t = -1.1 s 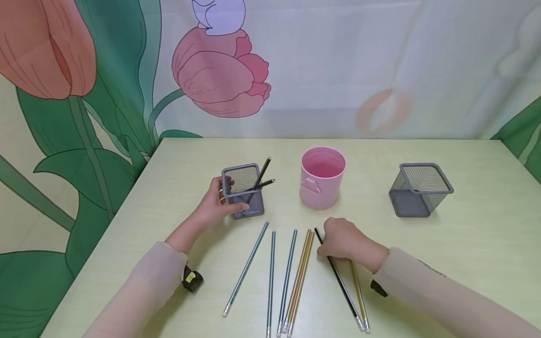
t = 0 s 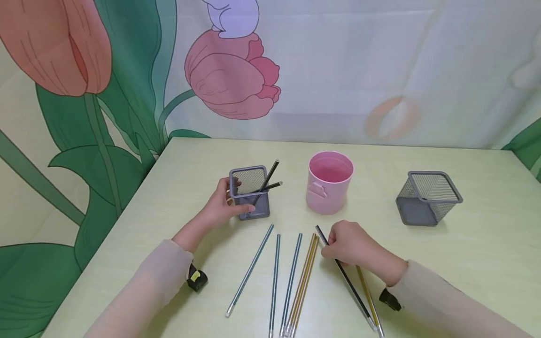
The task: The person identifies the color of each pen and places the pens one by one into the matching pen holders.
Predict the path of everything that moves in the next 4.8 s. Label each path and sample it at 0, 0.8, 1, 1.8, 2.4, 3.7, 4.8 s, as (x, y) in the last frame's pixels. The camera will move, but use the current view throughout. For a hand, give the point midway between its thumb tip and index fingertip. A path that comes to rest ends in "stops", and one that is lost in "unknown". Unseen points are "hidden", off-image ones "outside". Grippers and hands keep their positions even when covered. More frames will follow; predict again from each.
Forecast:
black pencil: (346, 277) (344, 261) (344, 254) (333, 212) (332, 177) (285, 147) (271, 173)
right hand: (317, 243) (318, 227) (321, 221) (327, 190) (331, 170) (285, 143) (273, 159)

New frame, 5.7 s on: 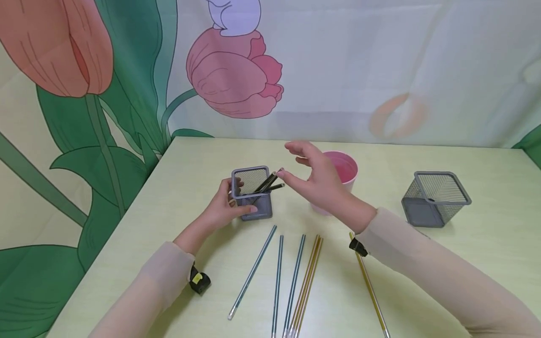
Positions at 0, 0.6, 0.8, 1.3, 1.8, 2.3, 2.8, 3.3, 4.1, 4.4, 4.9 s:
right hand: (275, 161) (286, 162) (289, 162) (309, 163) (332, 165) (350, 171) (373, 176) (394, 179) (423, 184) (428, 184) (420, 189)

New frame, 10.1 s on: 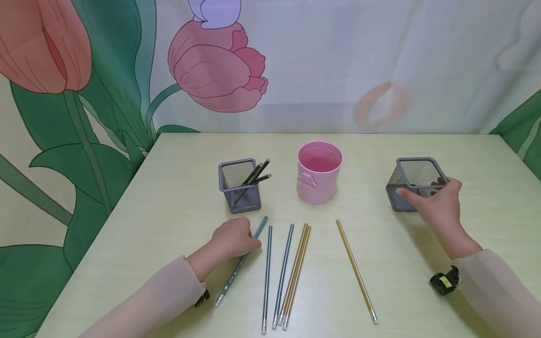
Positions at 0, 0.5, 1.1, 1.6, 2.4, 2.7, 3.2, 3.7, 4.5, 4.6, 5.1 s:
blue pencil: (242, 261) (244, 255) (253, 241) (271, 227) (291, 201) (303, 191) (320, 179) (343, 163) (379, 148) (385, 146) (410, 145)
left hand: (248, 237) (250, 232) (256, 222) (272, 214) (287, 194) (297, 186) (312, 176) (335, 162) (368, 147) (372, 144) (393, 140)

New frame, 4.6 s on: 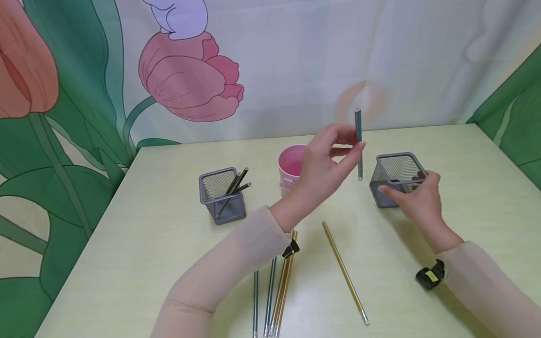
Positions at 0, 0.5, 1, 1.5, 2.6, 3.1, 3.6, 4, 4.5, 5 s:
blue pencil: (359, 145) (384, 142) (399, 152) (399, 160) (395, 184) stops
left hand: (345, 145) (366, 139) (383, 146) (383, 153) (380, 160) (376, 165) (365, 170) (363, 174) (357, 178) (353, 183)

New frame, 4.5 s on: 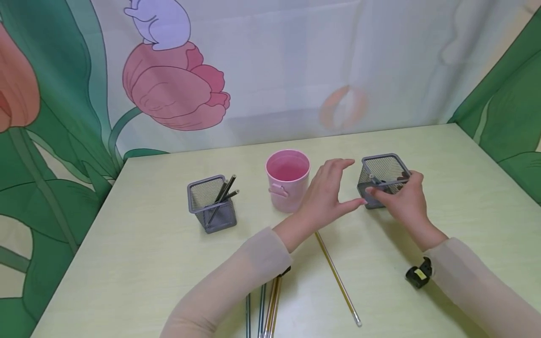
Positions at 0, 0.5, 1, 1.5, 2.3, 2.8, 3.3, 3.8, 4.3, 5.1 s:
left hand: (343, 179) (339, 185) (332, 190) (321, 196) (301, 200) (292, 205) (280, 218) (272, 221) (266, 229) (262, 244)

